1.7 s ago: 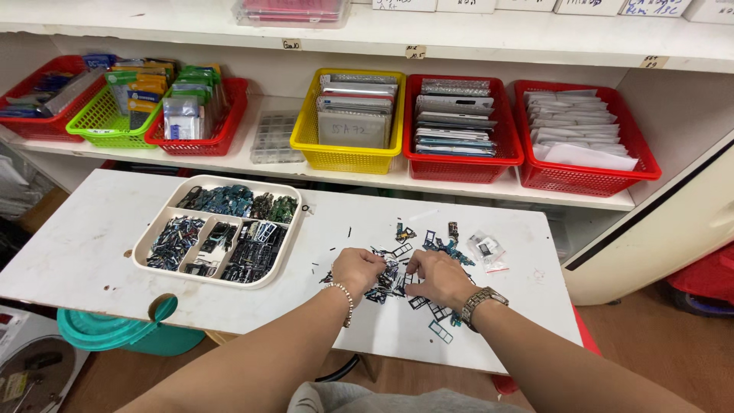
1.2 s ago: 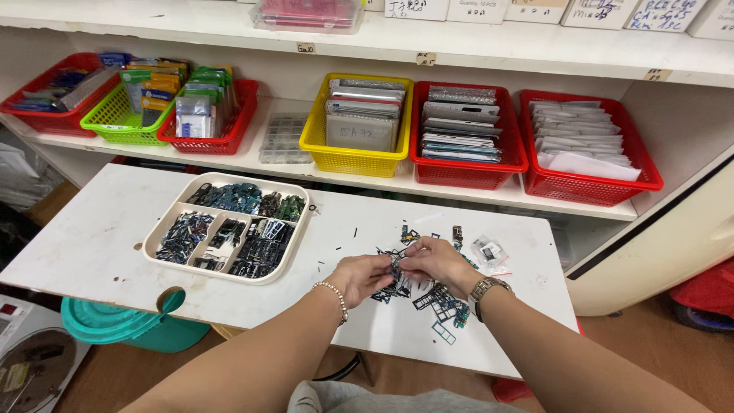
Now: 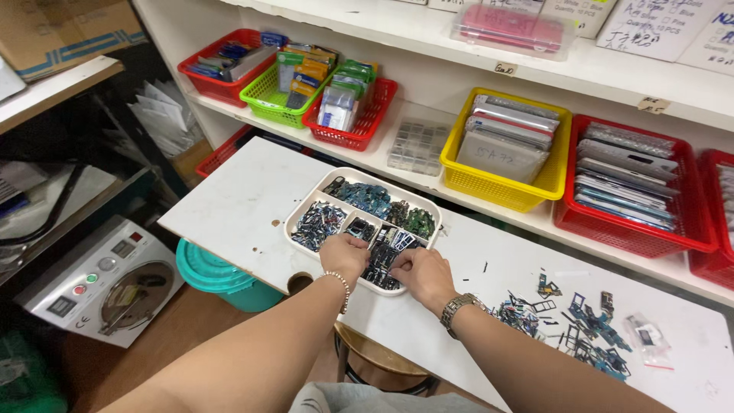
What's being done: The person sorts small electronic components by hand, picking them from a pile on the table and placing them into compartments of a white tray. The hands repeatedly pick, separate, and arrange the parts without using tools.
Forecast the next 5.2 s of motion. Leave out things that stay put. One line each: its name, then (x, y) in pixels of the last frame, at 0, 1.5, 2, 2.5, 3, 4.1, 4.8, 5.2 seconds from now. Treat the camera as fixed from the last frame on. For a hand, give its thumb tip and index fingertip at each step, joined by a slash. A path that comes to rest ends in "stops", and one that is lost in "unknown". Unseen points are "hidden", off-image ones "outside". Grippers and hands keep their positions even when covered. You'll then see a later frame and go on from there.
dark SIM card tray: hidden hidden hidden hidden hidden (564, 332) (516, 313) (429, 265)
left hand: (367, 255)/(365, 250) (372, 253)/(368, 252) (375, 271)/(372, 261) (477, 299)/(475, 294) (552, 360)/(548, 352) (547, 327)/(547, 320) (503, 310)/(507, 306) (424, 267)/(423, 264)
right hand: (394, 274)/(395, 271) (405, 257)/(396, 256) (413, 263)/(408, 260) (491, 304)/(496, 308) (581, 371)/(590, 348) (592, 343)/(584, 324) (526, 319)/(523, 315) (456, 270)/(449, 260)

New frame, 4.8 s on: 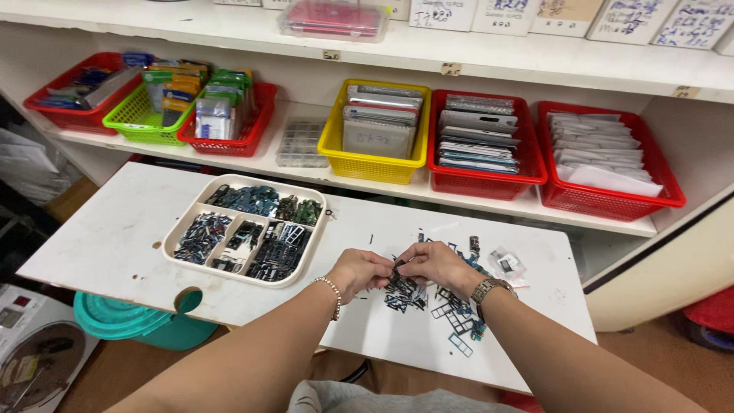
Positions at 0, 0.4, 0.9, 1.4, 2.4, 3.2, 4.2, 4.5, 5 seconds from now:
dark SIM card tray: (396, 271) (319, 247) (307, 243) (295, 240) hidden hidden hidden hidden hidden
dark SIM card tray: hidden hidden hidden hidden hidden hidden (425, 240) (413, 236) (379, 238)
left hand: (388, 272)/(392, 268) (314, 250)/(313, 248) (303, 238)/(301, 235) (298, 235)/(290, 234) (385, 257)/(383, 259) (416, 261)/(414, 256) (424, 253)/(423, 247) (404, 243)/(407, 240) (377, 239)/(376, 239)
right hand: (399, 272)/(399, 270) (335, 245)/(332, 238) (324, 248)/(325, 245) (291, 249)/(296, 234) (391, 268)/(395, 259) (441, 273)/(453, 269) (433, 245)/(430, 242) (422, 232)/(419, 229) (392, 239)/(393, 232)

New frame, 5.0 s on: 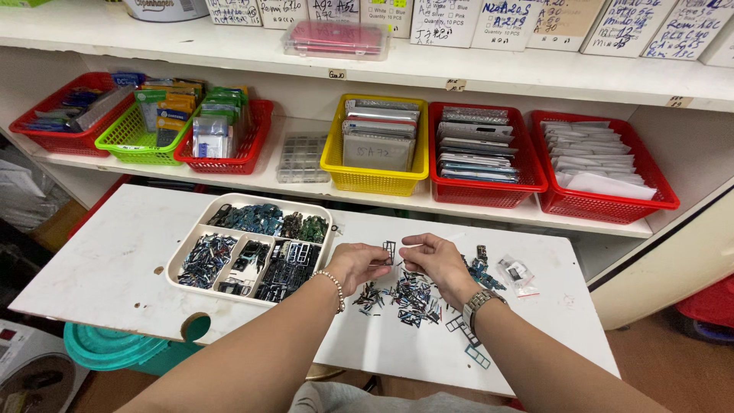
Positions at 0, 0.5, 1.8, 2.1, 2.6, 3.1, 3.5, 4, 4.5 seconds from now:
dark SIM card tray: (389, 252) (365, 269) hidden hidden hidden hidden hidden hidden hidden
bunch of tiny phone side buttons: (368, 298) (368, 298) (368, 298) (368, 298) (378, 293) (371, 290) (369, 290) (370, 286) (365, 265)
left hand: (387, 254)/(386, 253) (363, 271)/(361, 267) (369, 283)/(367, 275) (365, 300)/(360, 288) (370, 321)/(359, 288) (360, 300)/(364, 294) (360, 294)/(359, 288) (364, 278)/(370, 281) (360, 265)/(360, 260)
right hand: (404, 253)/(404, 246) (369, 263)/(365, 258) (414, 275)/(411, 273) (421, 291)/(417, 285) (384, 309)/(383, 278) (380, 297)/(377, 288) (375, 296)/(373, 286) (373, 283)/(373, 280) (373, 259)/(364, 261)

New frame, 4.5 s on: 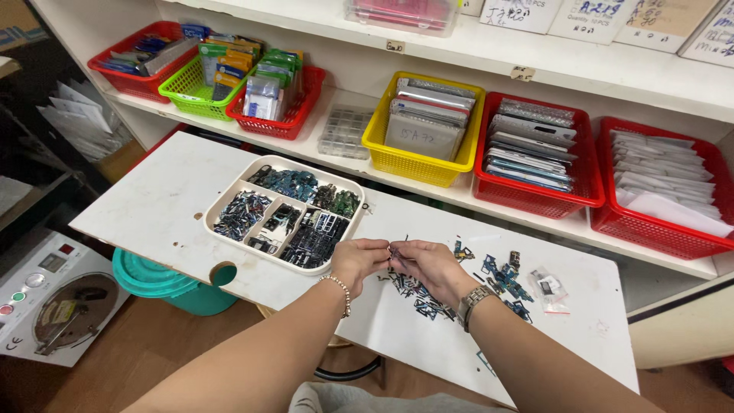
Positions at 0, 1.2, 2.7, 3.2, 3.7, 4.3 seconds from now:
bunch of tiny phone side buttons: (392, 252) (247, 207) hidden hidden hidden hidden
bunch of blue circuit boards: hidden hidden (487, 262) (493, 266) (485, 267) (463, 256)
left hand: (387, 252)/(388, 247) (236, 213)/(236, 207) (454, 267)/(456, 272) (476, 266)/(476, 271) (472, 264)/(466, 263) (459, 258)/(460, 259)
right hand: (401, 249)/(392, 248) (256, 205)/(250, 205) (485, 275)/(490, 273) (489, 276)/(509, 272) (492, 274)/(504, 265) (472, 253)/(475, 251)

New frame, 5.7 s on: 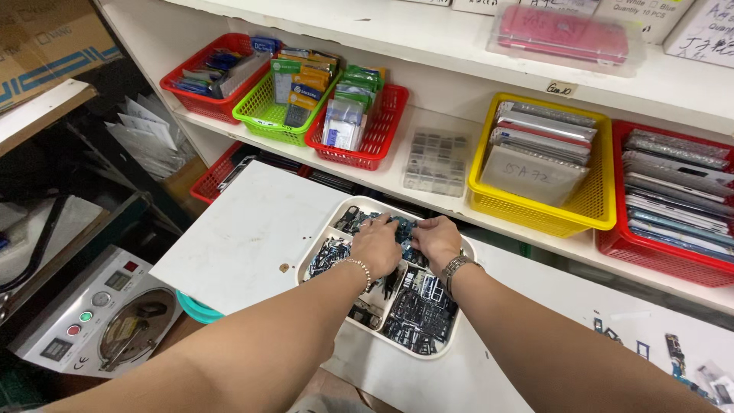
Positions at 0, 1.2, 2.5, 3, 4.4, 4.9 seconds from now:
bunch of small dark button strips: hidden (530, 371) (542, 371) (536, 364) (529, 331) (406, 282)
left hand: (395, 249)/(395, 223) (492, 303)/(493, 291) (511, 368)/(504, 342) (517, 364)/(514, 358) (525, 330)/(521, 328) (403, 279)/(400, 283)
right hand: (412, 230)/(419, 225) (509, 294)/(505, 293) (552, 404)/(556, 369) (563, 385)/(558, 368) (542, 333)/(533, 334) (410, 280)/(408, 281)

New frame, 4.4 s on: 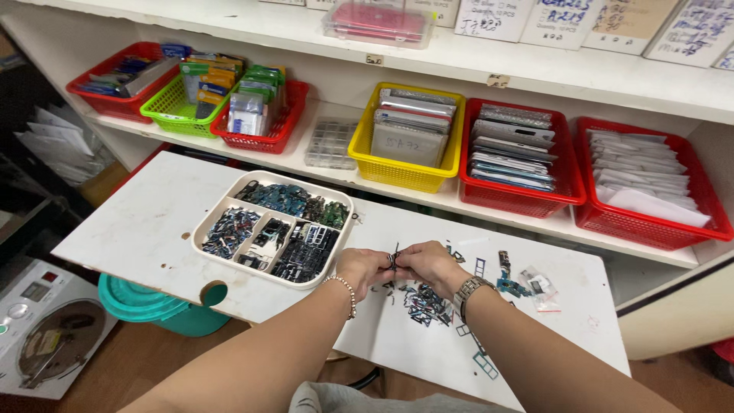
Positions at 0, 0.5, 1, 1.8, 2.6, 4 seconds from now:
bunch of small dark button strips: (392, 260) (292, 231) (244, 215) (280, 210) hidden hidden
left hand: (389, 260)/(388, 259) (288, 228)/(287, 232) (242, 215)/(240, 215) (277, 204)/(277, 207) (424, 268)/(426, 271) (453, 286)/(455, 285)
right hand: (399, 259)/(395, 262) (296, 229)/(295, 231) (250, 213)/(249, 217) (283, 214)/(287, 212) (449, 276)/(448, 274) (482, 317)/(485, 308)

